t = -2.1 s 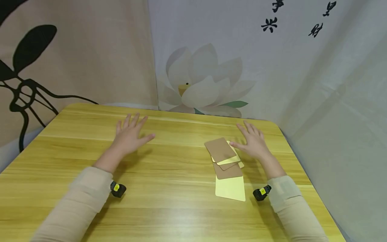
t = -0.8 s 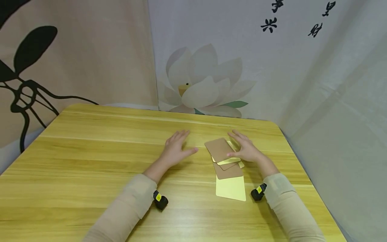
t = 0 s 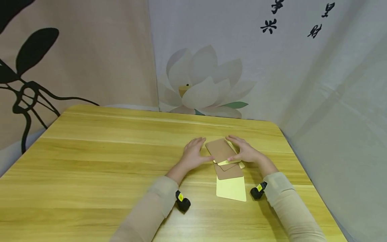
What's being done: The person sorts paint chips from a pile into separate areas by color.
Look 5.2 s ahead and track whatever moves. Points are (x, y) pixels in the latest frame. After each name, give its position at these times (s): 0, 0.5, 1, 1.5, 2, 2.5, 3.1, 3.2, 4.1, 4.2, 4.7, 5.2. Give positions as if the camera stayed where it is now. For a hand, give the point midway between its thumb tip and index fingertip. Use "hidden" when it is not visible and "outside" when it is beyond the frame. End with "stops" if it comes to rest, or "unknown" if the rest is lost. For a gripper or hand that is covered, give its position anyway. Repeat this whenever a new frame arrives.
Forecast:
brown paint chip: (221, 150) (221, 150) (221, 150) (221, 150) (218, 150) (211, 151) (200, 152) (198, 152) (181, 153) stops
left hand: (206, 147) (212, 149) (213, 152) (212, 152) (209, 151) (202, 151) (190, 152) (188, 152) (170, 153) stops
right hand: (223, 148) (221, 149) (221, 149) (221, 150) (219, 150) (214, 152) (203, 153) (201, 154) (183, 155) stops

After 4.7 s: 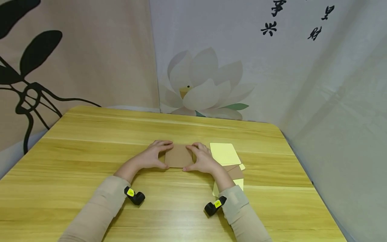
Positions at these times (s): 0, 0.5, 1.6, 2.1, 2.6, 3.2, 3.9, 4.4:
left hand: (168, 155) (168, 156) (181, 154) (197, 155) (209, 155) (213, 152) stops
right hand: (181, 157) (181, 157) (196, 155) (210, 156) (219, 154) (224, 153) stops

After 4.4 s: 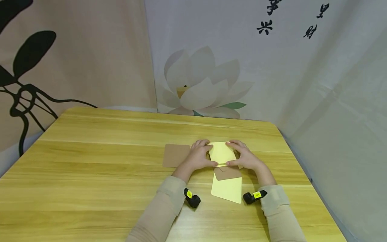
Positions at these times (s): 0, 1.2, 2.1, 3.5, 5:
yellow paint chip: (222, 153) (223, 168) (209, 181) (187, 201) (189, 203)
left hand: (212, 155) (205, 164) (188, 175) (168, 192) (182, 175)
right hand: (222, 153) (218, 164) (203, 175) (185, 192) (202, 174)

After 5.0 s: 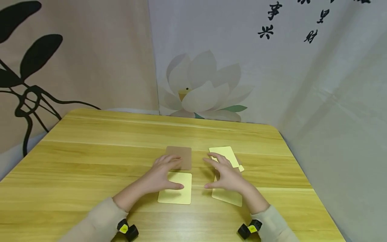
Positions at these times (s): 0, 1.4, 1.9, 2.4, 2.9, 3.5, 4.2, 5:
yellow paint chip: (226, 155) (226, 155) (224, 157) (225, 159) (225, 159) (224, 159) (218, 164) (200, 171)
left hand: (180, 172) (211, 161) (215, 159) (214, 160) (215, 160) (214, 161) (206, 165) (188, 172)
right hand: (200, 172) (223, 158) (224, 157) (224, 158) (224, 158) (223, 159) (217, 164) (203, 173)

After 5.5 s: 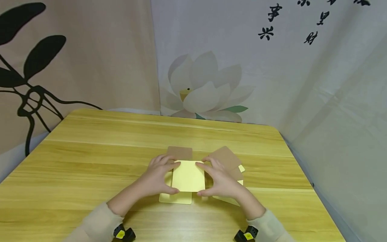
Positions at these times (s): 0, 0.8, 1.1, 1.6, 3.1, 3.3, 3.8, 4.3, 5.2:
yellow paint chip: (189, 176) (177, 186) stops
left hand: (177, 176) (166, 187) (165, 188) (165, 189) (203, 169) (207, 168) (214, 164) (217, 163) (217, 163)
right hand: (193, 178) (183, 188) (182, 190) (182, 190) (221, 166) (224, 163) (225, 159) stops

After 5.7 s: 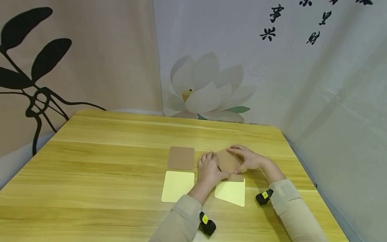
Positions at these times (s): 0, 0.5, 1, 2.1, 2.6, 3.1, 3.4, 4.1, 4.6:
brown paint chip: (228, 161) (229, 162) (227, 162) (205, 159) (194, 157) (185, 156) (182, 156) stops
left hand: (219, 164) (221, 165) (216, 164) (194, 159) (183, 157) (174, 156) (171, 155) stops
right hand: (227, 160) (229, 161) (226, 161) (206, 158) (195, 157) (188, 156) (184, 155) stops

